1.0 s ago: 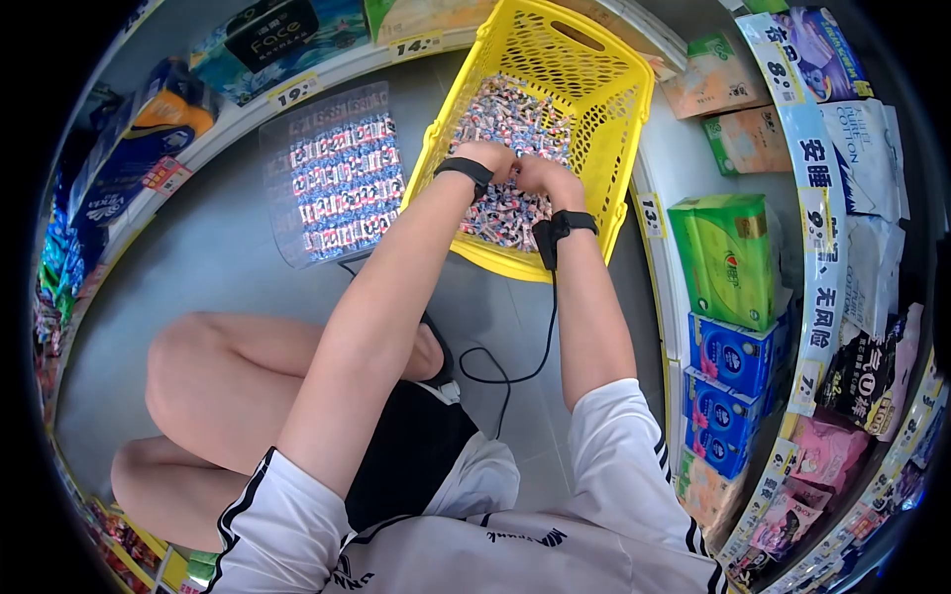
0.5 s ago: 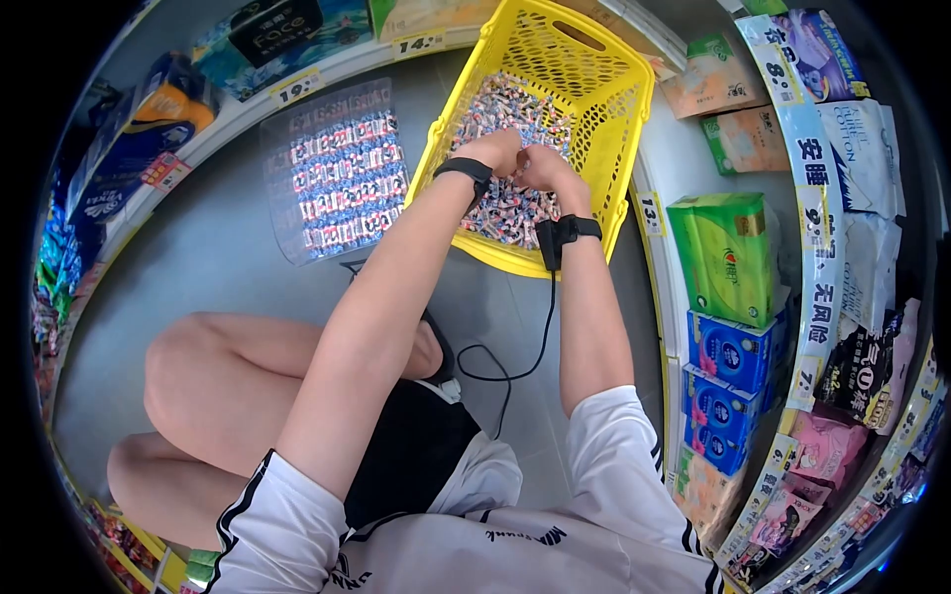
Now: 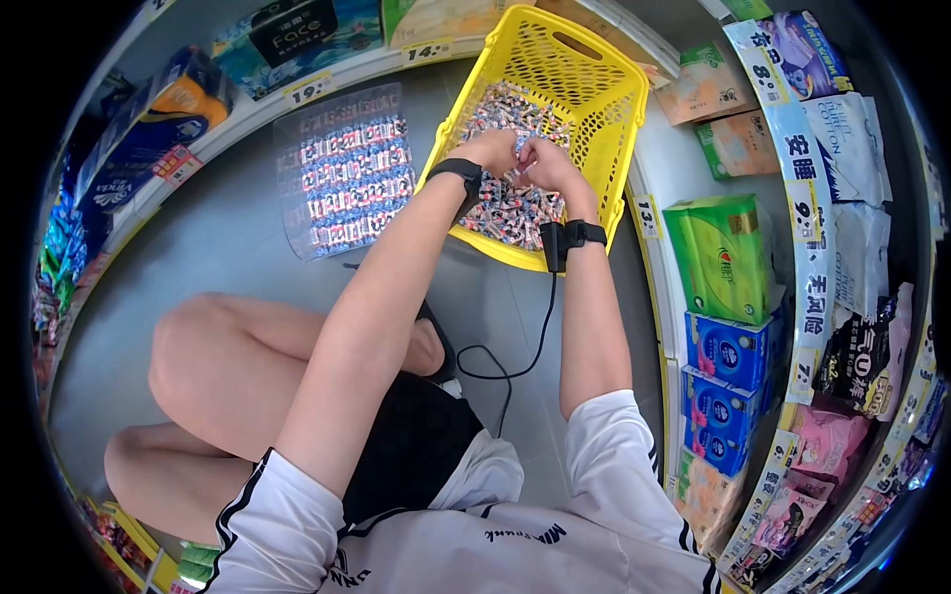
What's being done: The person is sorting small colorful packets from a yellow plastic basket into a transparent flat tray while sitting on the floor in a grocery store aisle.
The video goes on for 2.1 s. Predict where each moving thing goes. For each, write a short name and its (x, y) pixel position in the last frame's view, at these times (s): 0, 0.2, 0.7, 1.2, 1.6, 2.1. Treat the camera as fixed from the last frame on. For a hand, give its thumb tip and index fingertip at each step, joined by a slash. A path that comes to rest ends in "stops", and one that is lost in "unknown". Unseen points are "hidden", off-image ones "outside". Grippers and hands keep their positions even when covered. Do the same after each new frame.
bunch of small wrapped candy packets: (522, 151) (523, 150) (502, 156) (390, 171) (332, 192) (319, 204)
left hand: (511, 164)/(508, 156) (513, 161)/(505, 156) (490, 165)/(490, 155) (379, 171)/(382, 160) (322, 203)/(325, 195) (307, 207)/(318, 197)
right hand: (520, 178)/(522, 159) (516, 176)/(522, 158) (497, 171)/(502, 156) (393, 175)/(403, 158) (330, 205)/(337, 191) (311, 221)/(321, 211)

